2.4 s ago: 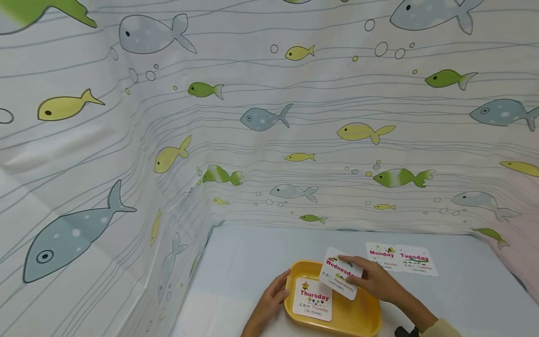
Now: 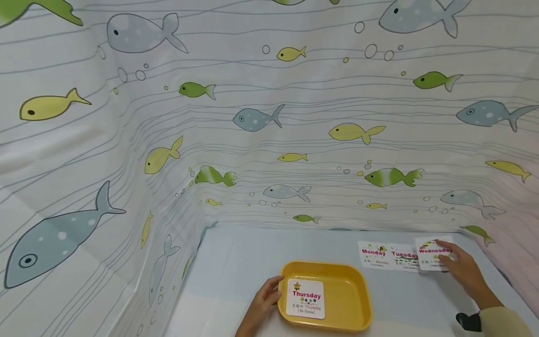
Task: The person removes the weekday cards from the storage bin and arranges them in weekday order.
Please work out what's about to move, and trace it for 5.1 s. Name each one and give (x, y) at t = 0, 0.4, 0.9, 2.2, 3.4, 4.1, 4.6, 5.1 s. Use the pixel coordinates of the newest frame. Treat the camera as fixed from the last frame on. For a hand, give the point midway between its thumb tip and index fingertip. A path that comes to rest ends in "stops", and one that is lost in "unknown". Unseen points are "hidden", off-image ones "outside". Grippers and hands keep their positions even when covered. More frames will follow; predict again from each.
right hand: (437, 248) (443, 256) (438, 258) (434, 263) (370, 261) (324, 268) (309, 276) (303, 281)

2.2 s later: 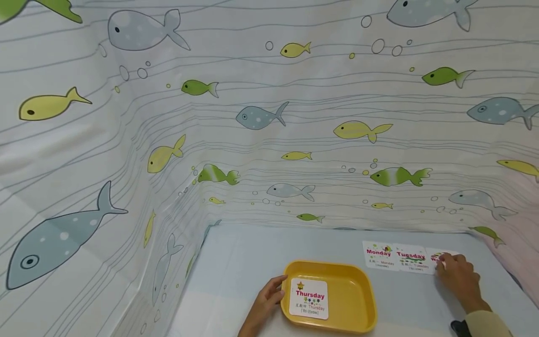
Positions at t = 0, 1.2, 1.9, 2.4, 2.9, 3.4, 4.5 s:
right hand: (441, 265) (375, 262) (328, 268) (312, 277) (306, 282) (302, 283) (301, 299)

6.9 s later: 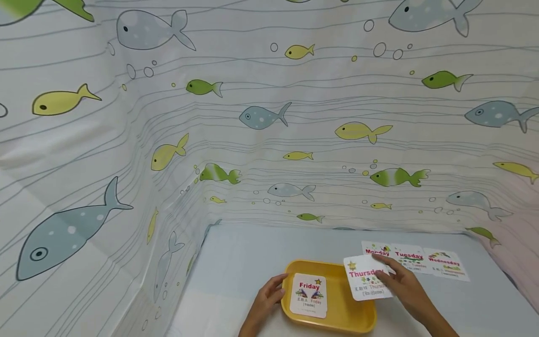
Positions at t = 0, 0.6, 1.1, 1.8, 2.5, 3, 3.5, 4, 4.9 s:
Thursday card: (368, 277) (405, 291) (392, 292) stops
right hand: (369, 263) (408, 279) (392, 283) (389, 288) (387, 291) (382, 269) (337, 271) (312, 280) (302, 287)

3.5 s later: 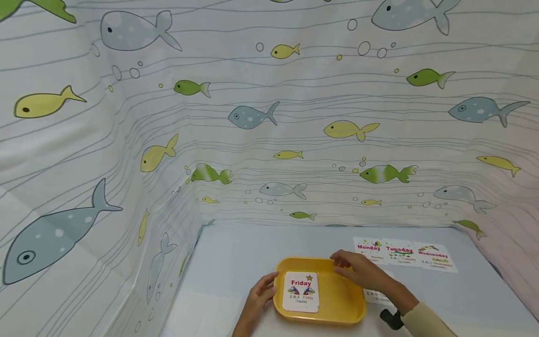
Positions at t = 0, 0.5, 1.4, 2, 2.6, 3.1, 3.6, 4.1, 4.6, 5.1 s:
Friday card: (301, 291) (301, 291) (301, 291) (301, 291) (300, 295) (299, 293) (302, 287) (306, 279) (329, 273) (380, 267)
right hand: (328, 267) (304, 276) (295, 284) (291, 296) (290, 296) (287, 295) (292, 281) (298, 270) (323, 262) (377, 255)

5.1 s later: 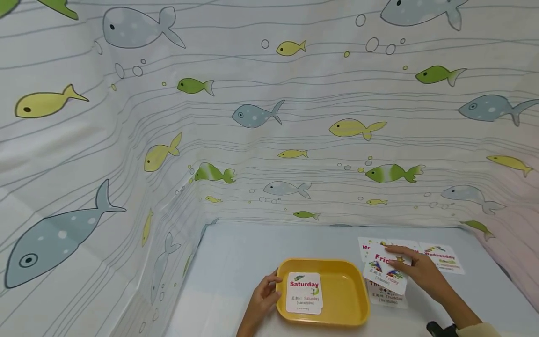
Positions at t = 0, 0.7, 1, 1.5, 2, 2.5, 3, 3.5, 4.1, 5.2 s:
Friday card: (387, 269) (425, 284) (428, 288) stops
right hand: (383, 257) (417, 272) (416, 279) (411, 282) (410, 284) (411, 285) (402, 272) (369, 263) (320, 269) (297, 282)

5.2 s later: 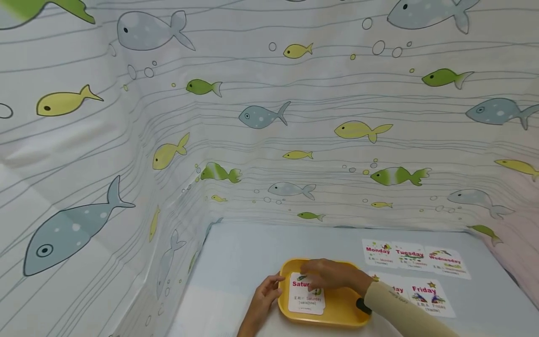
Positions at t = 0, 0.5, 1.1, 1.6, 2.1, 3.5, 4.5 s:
Saturday card: (307, 292) (307, 292) (307, 292) (305, 292) (306, 291) (359, 266) (440, 276)
right hand: (300, 282) (297, 291) (294, 298) (292, 299) (296, 289) (356, 262) (441, 270)

